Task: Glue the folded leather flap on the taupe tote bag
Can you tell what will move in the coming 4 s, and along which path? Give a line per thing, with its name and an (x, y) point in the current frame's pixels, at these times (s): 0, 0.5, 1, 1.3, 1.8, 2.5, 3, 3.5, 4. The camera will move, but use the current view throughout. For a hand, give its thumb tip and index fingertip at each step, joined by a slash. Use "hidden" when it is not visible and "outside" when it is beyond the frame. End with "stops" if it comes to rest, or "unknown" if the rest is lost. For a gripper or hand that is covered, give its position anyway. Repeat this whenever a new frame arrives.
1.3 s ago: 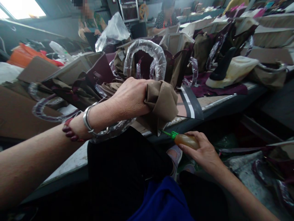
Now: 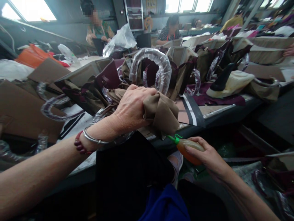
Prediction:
taupe tote bag with plastic-wrapped handles: (147, 114) (148, 109) (146, 106) (142, 108) (143, 112) (145, 112) (146, 111) (148, 109) (153, 102)
amber glue bottle with green nozzle: (189, 150) (193, 144) (189, 139) (184, 139) (182, 140) (182, 144) (181, 147) (180, 152) (200, 143)
left hand: (157, 112)/(154, 106) (161, 102)/(155, 99) (152, 109)/(149, 104) (146, 118)/(145, 109) (145, 122)/(145, 116) (145, 121)/(148, 116) (140, 123)/(148, 113) (145, 119)/(149, 115) (155, 101)/(155, 100)
right hand: (186, 145)/(187, 142) (189, 142)/(192, 137) (185, 136)/(188, 134) (181, 139)/(183, 135) (179, 140)/(181, 137) (178, 146)/(179, 140) (176, 149)/(177, 142) (176, 154)/(176, 144) (197, 139)/(197, 136)

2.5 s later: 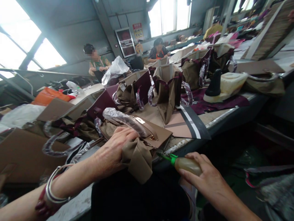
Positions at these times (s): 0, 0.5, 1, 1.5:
taupe tote bag with plastic-wrapped handles: (137, 140) (138, 138) (139, 136) (143, 128)
amber glue bottle with green nozzle: (187, 166) (187, 171) (185, 180) (205, 165)
left hand: (137, 151)/(140, 144) (134, 152)/(141, 139) (137, 148)/(141, 142) (145, 127)/(144, 125)
right hand: (182, 170)/(183, 161) (181, 174)/(182, 164) (180, 183)/(180, 169) (200, 162)/(201, 156)

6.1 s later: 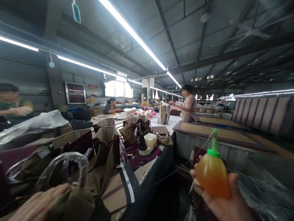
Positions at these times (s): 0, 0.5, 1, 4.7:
amber glue bottle with green nozzle: (213, 174) (205, 185) (198, 195) (132, 180)

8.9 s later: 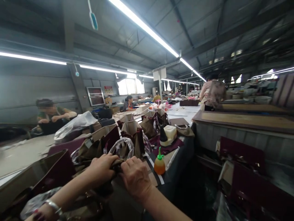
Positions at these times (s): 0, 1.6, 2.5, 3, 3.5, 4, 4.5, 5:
taupe tote bag with plastic-wrapped handles: (110, 187) (117, 202) (112, 198) (118, 190) (113, 193) (117, 193) (122, 190) (128, 186)
amber glue bottle with green nozzle: (159, 165) (159, 165) (159, 165) (159, 165) (160, 164) (172, 188) (174, 199) (167, 184)
left hand: (111, 173)/(118, 165) (117, 170)/(120, 169) (120, 169)/(123, 164) (125, 166)/(124, 166) (122, 170)/(122, 168) (130, 165)/(128, 163) (138, 160)/(137, 157) (142, 158)/(142, 155)

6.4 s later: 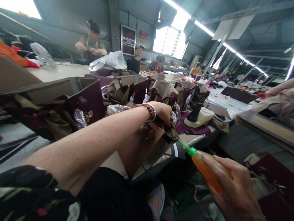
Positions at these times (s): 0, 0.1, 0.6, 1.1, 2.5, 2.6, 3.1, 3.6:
taupe tote bag with plastic-wrapped handles: (147, 141) (147, 141) (146, 141) (144, 142) (136, 140) (137, 141) (138, 143) (135, 140)
amber glue bottle with green nozzle: (209, 169) (206, 169) (191, 176) (175, 185) (182, 184) (184, 180) (169, 177) (174, 177)
left hand: (169, 127)/(167, 122) (169, 127)/(167, 122) (168, 126)/(166, 122) (167, 126)/(164, 120) (157, 120)/(155, 116) (156, 121)/(155, 117) (156, 122)/(155, 118) (149, 122)/(148, 120)
right hand: (207, 174)/(202, 158) (207, 171)/(204, 156) (196, 179)/(190, 164) (182, 188)/(173, 175) (180, 181)/(182, 168) (180, 176)/(184, 163) (168, 176)/(170, 164) (170, 176)/(174, 165)

